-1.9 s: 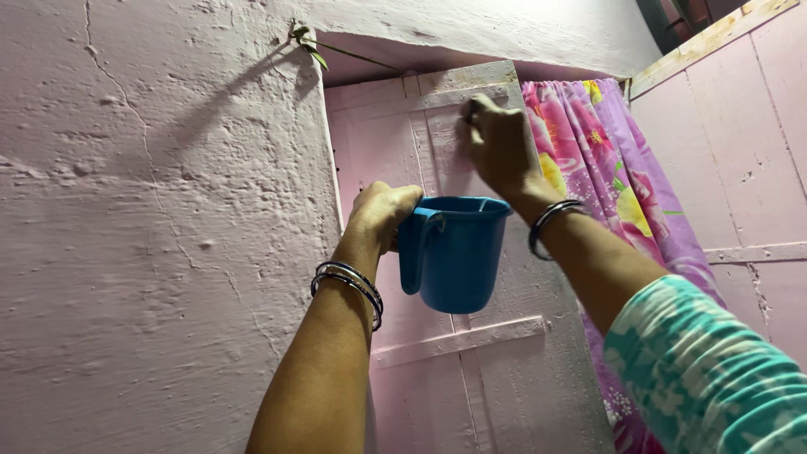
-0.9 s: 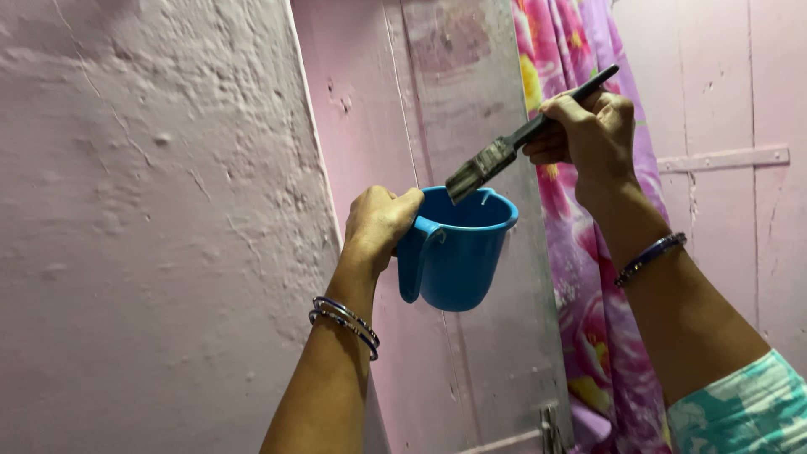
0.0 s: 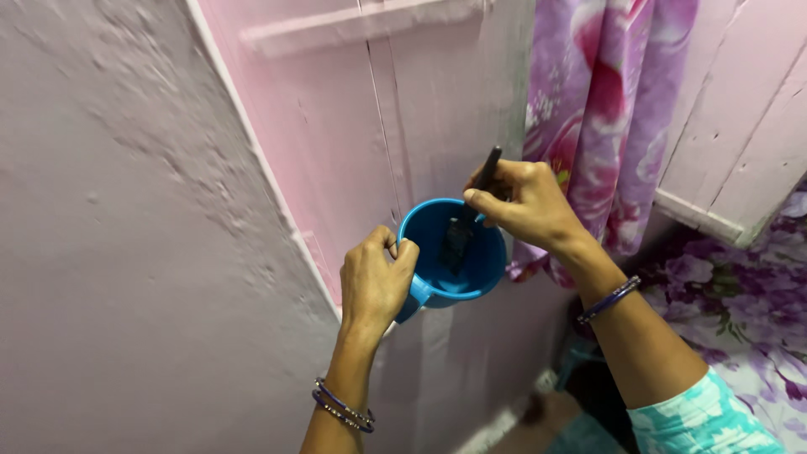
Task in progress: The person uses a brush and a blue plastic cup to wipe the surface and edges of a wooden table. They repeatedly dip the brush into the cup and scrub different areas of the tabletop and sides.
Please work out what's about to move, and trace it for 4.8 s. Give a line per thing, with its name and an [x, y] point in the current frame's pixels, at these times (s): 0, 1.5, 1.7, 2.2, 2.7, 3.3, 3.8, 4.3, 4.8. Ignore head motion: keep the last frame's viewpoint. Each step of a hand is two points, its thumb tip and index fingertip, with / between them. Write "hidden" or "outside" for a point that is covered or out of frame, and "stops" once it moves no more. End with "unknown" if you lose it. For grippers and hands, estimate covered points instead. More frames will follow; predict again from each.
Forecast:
blue plastic cup: [450, 252] [407, 357] [390, 360] [372, 444] outside outside outside hidden hidden
black-handled paintbrush: [470, 208] [400, 327] [383, 336] [364, 425] outside outside outside hidden hidden
left hand: [404, 246]/[397, 263] [366, 372]/[359, 387] [352, 384]/[347, 401] outside outside unknown
right hand: [469, 194]/[469, 190] [396, 335]/[390, 323] [385, 343]/[376, 333] [375, 433]/[363, 424] outside outside unknown

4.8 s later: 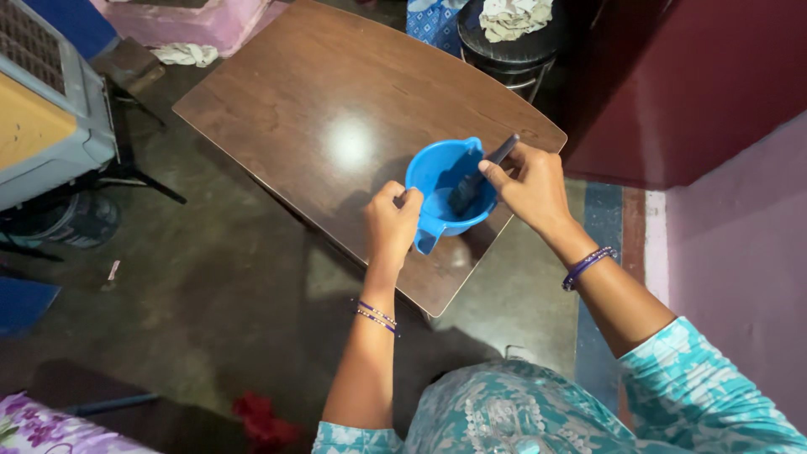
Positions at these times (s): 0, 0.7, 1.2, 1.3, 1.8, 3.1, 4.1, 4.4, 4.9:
black-handled paintbrush: [484, 173] [472, 179] [468, 184] [467, 184] [470, 185] [475, 181] stops
left hand: [414, 191]/[412, 203] [409, 200]/[407, 211] [407, 201]/[405, 212] [406, 200]/[404, 211] [401, 198]/[403, 218] [450, 315]/[447, 310] [435, 317]/[441, 310] [434, 321]/[439, 314] [462, 300]/[464, 289]
right hand: [483, 166]/[490, 161] [471, 171]/[480, 165] [464, 180]/[477, 170] [463, 182]/[476, 172] [465, 189]/[484, 176] [470, 269]/[471, 283] [469, 262]/[468, 273] [472, 262]/[472, 268] [530, 190]/[531, 192]

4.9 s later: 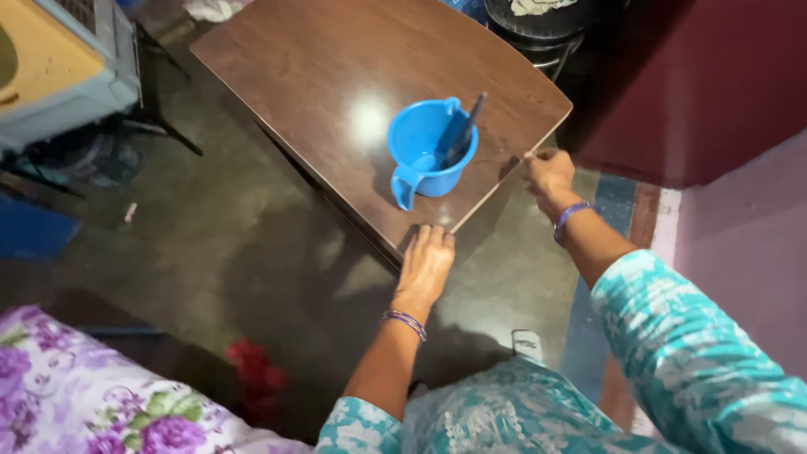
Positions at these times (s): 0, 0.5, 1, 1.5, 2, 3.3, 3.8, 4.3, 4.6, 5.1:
brown wooden table: [378, 82] [385, 93] [386, 102] [388, 106] [369, 106] [322, 123] [331, 125] [332, 126] [333, 128] [346, 142]
left hand: [443, 252]/[447, 242] [482, 220]/[482, 200] [475, 220]/[477, 197] [468, 224]/[472, 199] [440, 237]/[445, 214] [339, 278]/[350, 257] [420, 230]/[417, 206] [489, 203]/[481, 179] [483, 204]/[485, 187] [489, 242]/[491, 232]
right hand: [528, 158]/[530, 161] [558, 109]/[564, 109] [555, 103]/[552, 111] [549, 109]/[552, 118] [539, 128]/[540, 137] [484, 186]/[485, 193] [478, 161]/[480, 165] [458, 141]/[463, 149] [457, 146]/[463, 153] [471, 174]/[477, 186]

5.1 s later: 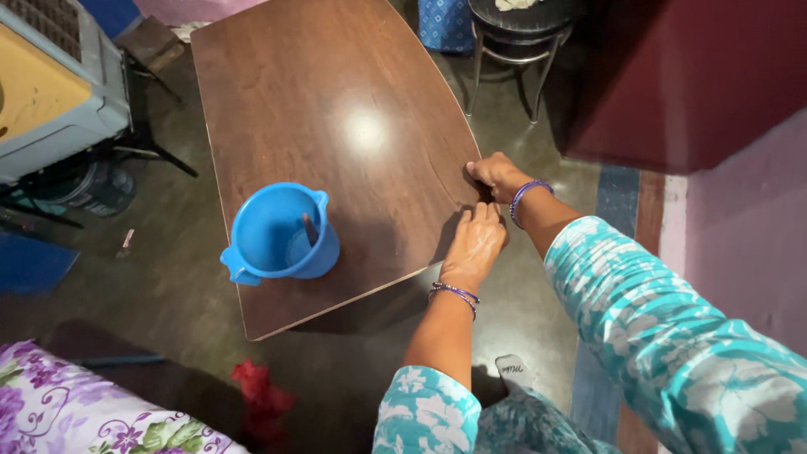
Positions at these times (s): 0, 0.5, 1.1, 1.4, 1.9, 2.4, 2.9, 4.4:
brown wooden table: [334, 141] [350, 150] [358, 186] [370, 225] [369, 242] [371, 225] [349, 216] [281, 159]
left hand: [489, 232]/[491, 221] [498, 273]/[501, 263] [453, 299]/[446, 267] [389, 317]/[393, 295] [291, 347]/[280, 318] [295, 325]/[275, 298] [253, 311]/[246, 284] [200, 276]/[192, 256]
right hand: [466, 165]/[473, 177] [491, 195]/[497, 208] [488, 240]/[499, 214] [401, 307]/[393, 275] [335, 339]/[298, 325] [308, 334]/[270, 313] [272, 321]/[241, 300] [236, 288]/[204, 271]

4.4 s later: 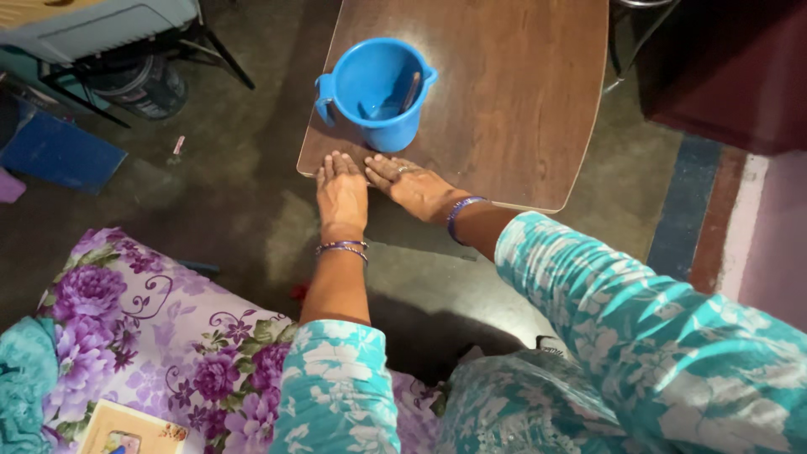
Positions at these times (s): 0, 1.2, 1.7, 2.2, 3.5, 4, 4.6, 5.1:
brown wooden table: [473, 57] [465, 17] [455, 31] [456, 34] [503, 74] [525, 63] [529, 83] [524, 79]
left hand: [351, 176]/[343, 154] [587, 120]/[572, 88] [585, 97]/[580, 48] [592, 77]/[590, 39] [608, 177]/[619, 137] [572, 213]/[568, 178] [499, 242]/[486, 212] [490, 234]/[479, 204]
right hand: [398, 190]/[368, 168] [592, 100]/[593, 86] [581, 44]/[578, 52] [579, 37]/[573, 52] [625, 129]/[616, 141] [571, 188]/[573, 158] [540, 310]/[493, 223] [533, 292]/[487, 217]

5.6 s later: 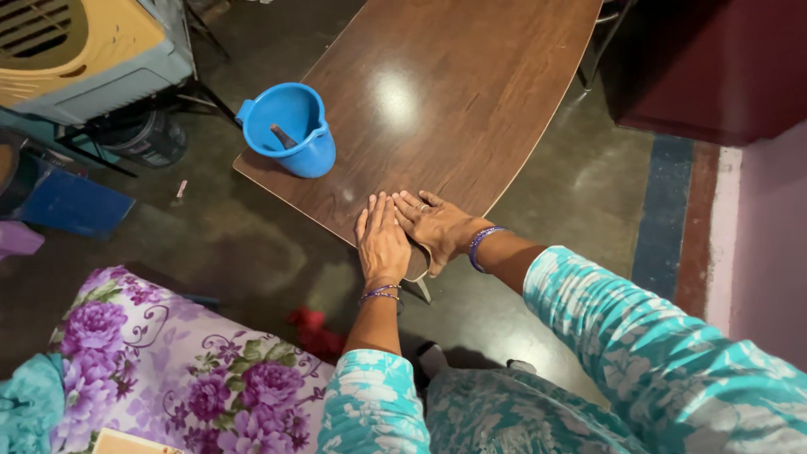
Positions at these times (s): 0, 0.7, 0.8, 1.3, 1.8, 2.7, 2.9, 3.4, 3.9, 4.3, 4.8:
blue plastic cup: [288, 129] [288, 129] [288, 129] [288, 129] [242, 93] [382, 68] [450, 69] [562, 89] [581, 84] [573, 30] [562, 19]
black-handled paintbrush: [284, 136] [284, 136] [284, 136] [284, 136] [284, 136] [367, 84] [437, 86] [589, 116] [609, 96] [644, 4] outside
brown wooden table: [439, 86] [398, 77] stops
left hand: [395, 222]/[388, 196] [329, 202]/[327, 177] [328, 202]/[325, 177] [253, 151]/[261, 151] [224, 102]/[247, 123] [368, 89]/[368, 92] [433, 96]/[433, 98] [549, 113]/[546, 125] [567, 104]/[566, 112] [555, 45]/[553, 56] [543, 25]/[539, 39]
right hand: [437, 274]/[392, 206] [360, 255]/[328, 190] [357, 254]/[324, 188] [344, 199]/[339, 182] [317, 153]/[305, 130] [411, 66]/[427, 38] [470, 81]/[490, 50] [587, 124]/[586, 94] [594, 105]/[593, 96] [645, 14]/outside outside

